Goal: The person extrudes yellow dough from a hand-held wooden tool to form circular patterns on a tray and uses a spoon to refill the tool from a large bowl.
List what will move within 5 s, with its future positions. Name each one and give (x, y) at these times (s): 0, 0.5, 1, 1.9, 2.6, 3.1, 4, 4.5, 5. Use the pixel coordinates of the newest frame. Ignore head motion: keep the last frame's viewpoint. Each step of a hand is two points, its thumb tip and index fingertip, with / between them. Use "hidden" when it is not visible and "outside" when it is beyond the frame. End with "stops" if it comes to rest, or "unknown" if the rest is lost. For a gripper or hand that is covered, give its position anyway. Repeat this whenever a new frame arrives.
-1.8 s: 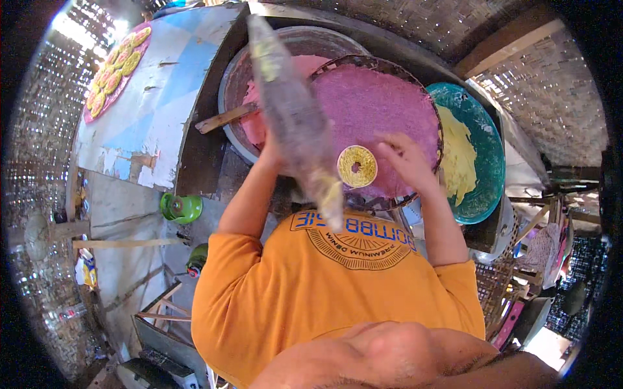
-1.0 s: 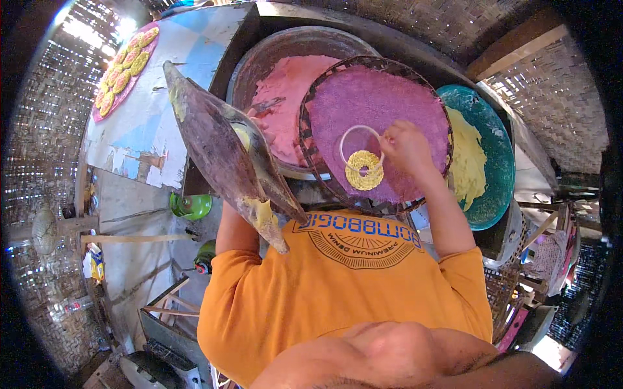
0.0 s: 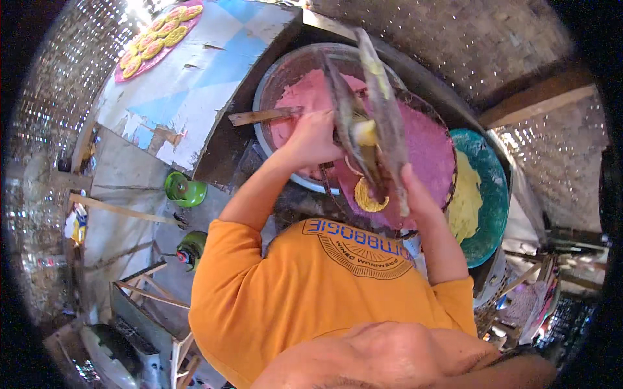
wooden press handle with white plunger: (387, 122) (414, 141) (387, 128) (380, 130) (281, 131) (266, 132) (279, 126) (383, 96) (398, 107)
wooden press handle with metal barrel: (350, 128) (390, 151) (369, 139) (366, 140) hidden hidden hidden (361, 106) (386, 118)
thin white ring mold: (360, 160) (360, 160) (360, 160) (360, 160) (362, 156) (363, 155) (365, 123) stops
left hand: (353, 125)/(355, 100) (337, 58)/(371, 69) (313, 50)/(340, 65) (301, 50)/(333, 63) (281, 118)/(287, 110) (256, 117)/(278, 104) (286, 125)/(286, 107) (329, 27)/(361, 34) (330, 44)/(360, 47)
right hand: (405, 159)/(367, 165) (441, 157)/(412, 176) (415, 151)/(400, 165) (406, 154)/(401, 168) (382, 150)/(387, 152) (383, 150)/(388, 151) (382, 118)/(391, 119) (409, 119)/(383, 137) (425, 118)/(415, 142)

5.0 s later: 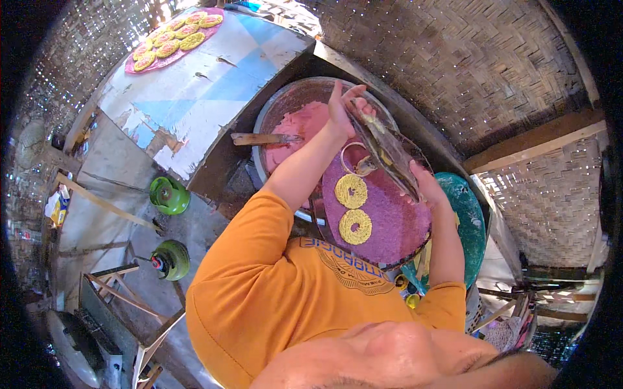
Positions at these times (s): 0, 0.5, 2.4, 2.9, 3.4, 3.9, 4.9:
wooden press handle with white plunger: (389, 148) (376, 135) (423, 191) (449, 285) (494, 272) (351, 171) (213, 149)
wooden press handle with metal barrel: (377, 158) hidden (409, 186) (391, 234) (394, 233) (253, 200) (125, 215)
left hand: (336, 81)/(364, 87) (330, 66)/(353, 75) (398, 188)/(400, 173) (376, 233)/(385, 218) (408, 227)/(428, 212) (266, 172)/(286, 138) (122, 195)/(126, 130)
right hand: (413, 160)/(401, 182) (397, 155)/(393, 174) (435, 188)/(443, 174) (456, 269)/(480, 249) (519, 311)/(522, 307) (433, 236)/(436, 237) (428, 265)/(426, 259)

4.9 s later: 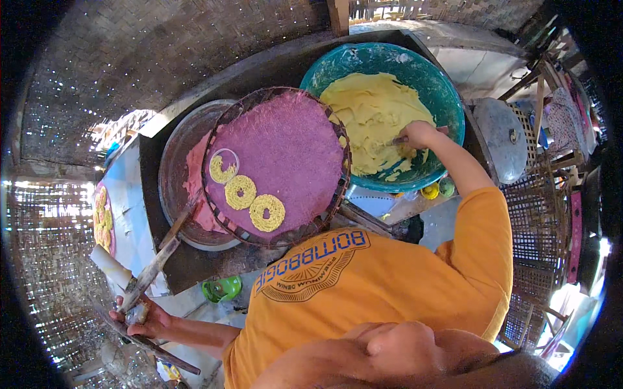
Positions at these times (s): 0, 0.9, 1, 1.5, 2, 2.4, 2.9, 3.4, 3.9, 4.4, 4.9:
wooden press handle with white plunger: (144, 277) (156, 292) (159, 298) (192, 297) hidden hidden hidden hidden (216, 290) hidden hidden
wooden press handle with metal barrel: (141, 340) (136, 344) (136, 343) (156, 304) (210, 297) (203, 312) (192, 292) (193, 282) (183, 284) (191, 275) (191, 276)
wooden spoon with yellow dough: (414, 138) (416, 157) (424, 147) (381, 143) (173, 264) (180, 326) (153, 290) (177, 271) (189, 261) (196, 260) (185, 287)
left hand: (130, 335)/(111, 312) (132, 334)/(118, 320) (136, 334)/(121, 320) (164, 290)/(154, 275) (205, 290)/(183, 270) (194, 306)/(173, 294) (186, 287)/(173, 275) (187, 274)/(175, 261) (187, 274)/(175, 261) (197, 275)/(181, 263) (192, 274)/(176, 261)
right hand: (408, 144)/(403, 139) (422, 160)/(439, 160) (434, 152)/(445, 155) (402, 151)/(391, 160) (183, 262)/(168, 251) (177, 329)/(177, 333) (160, 285)/(145, 291) (186, 268)/(170, 271) (200, 264)/(187, 248) (198, 285)/(191, 275) (197, 283)/(181, 289)

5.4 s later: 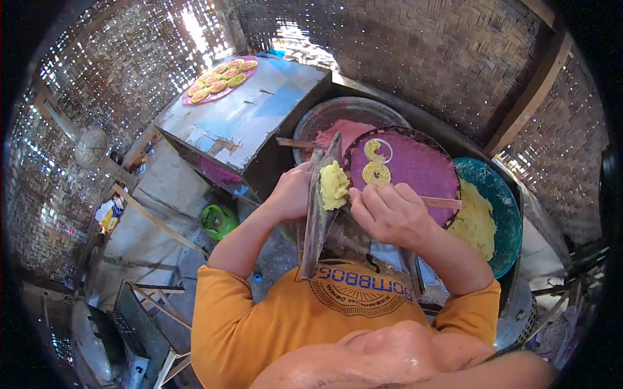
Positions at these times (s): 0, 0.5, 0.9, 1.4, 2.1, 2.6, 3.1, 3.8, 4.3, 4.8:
wooden press handle with white plunger: hidden hidden hidden hidden (344, 192) (304, 214) (302, 208) (345, 179) (434, 171) (434, 134)
wooden press handle with metal barrel: (320, 202) (339, 159) (340, 152) (345, 149) (315, 132) (299, 135) (296, 133) (292, 119) (321, 134) (365, 139)
wooden spoon with yellow dough: (394, 197) (370, 144) (389, 142) (392, 142) (390, 191) (369, 188) (377, 225) hidden hidden hidden
left hand: (330, 195)/(329, 179) (340, 151)/(337, 129) (336, 136)/(338, 121) (348, 137)/(348, 120) (326, 118)/(332, 111) (280, 169)/(294, 160) (275, 167)/(288, 155) (301, 138)/(311, 126) (353, 144)/(361, 99) (373, 150)/(375, 129)
right hand: (366, 198)/(363, 195) (380, 167)/(383, 159) (396, 160)/(405, 154) (402, 159)/(411, 153) (403, 200)/(408, 192) (377, 207)/(381, 198) (388, 239)/(392, 228) (452, 217)/(451, 193) (469, 198)/(419, 164) (406, 191)/(443, 138)

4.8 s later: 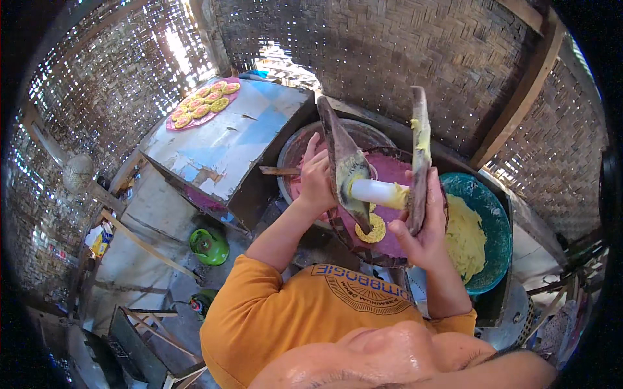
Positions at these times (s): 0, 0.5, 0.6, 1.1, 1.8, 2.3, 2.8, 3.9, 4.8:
wooden press handle with white plunger: (420, 165) (383, 169) (376, 165) (254, 173) (282, 184) (284, 170) (285, 153) (378, 180) (404, 142)
wooden press handle with metal barrel: (349, 170) (351, 186) (351, 185) (294, 194) (319, 206) (321, 202) (319, 193) (354, 186) (379, 156)
left hand: (357, 181)/(358, 159) (350, 197)/(348, 176) (355, 199)/(352, 175) (318, 211)/(330, 154) (338, 232)/(356, 169) (340, 240)/(361, 177) (326, 234)/(358, 171) (361, 197)/(360, 177) (357, 92)/(377, 85)
right hand: (391, 225)/(428, 169) (359, 230)/(386, 178) (362, 233)/(392, 165) (354, 212)/(355, 189) (340, 224)/(339, 210) (352, 221)/(350, 211) (381, 239)/(379, 236) (398, 246)/(380, 225) (430, 169)/(401, 185)

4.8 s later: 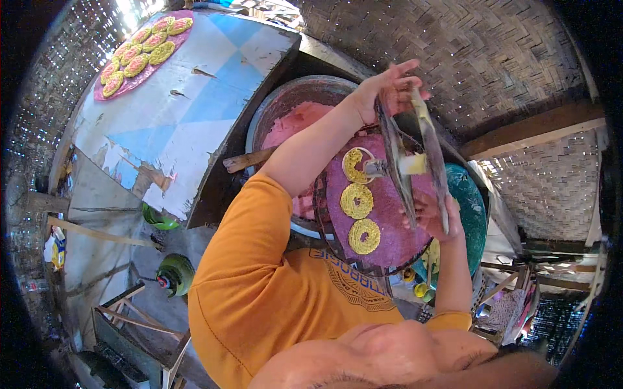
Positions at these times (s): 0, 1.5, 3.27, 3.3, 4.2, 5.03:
wooden press handle with white plunger: (433, 156) (400, 127) (176, 195) (179, 196) (309, 203) (440, 241)
wooden press handle with metal barrel: (396, 163) (381, 137) (216, 183) (219, 184) hidden (421, 244)
thin white ring mold: (359, 165) (359, 165) (391, 213) (391, 218) (395, 240) (393, 238)
left hand: (391, 70)/(416, 63) (336, 47)/(372, 52) (234, 164)/(237, 153) (238, 166)/(239, 154) (334, 193)/(325, 177) (416, 151)/(440, 165)
right hand: (451, 195)/(408, 193) (417, 172)/(401, 168) (411, 216)/(413, 216) (411, 221)/(413, 221) (419, 262)/(413, 245) (451, 251)/(426, 256)

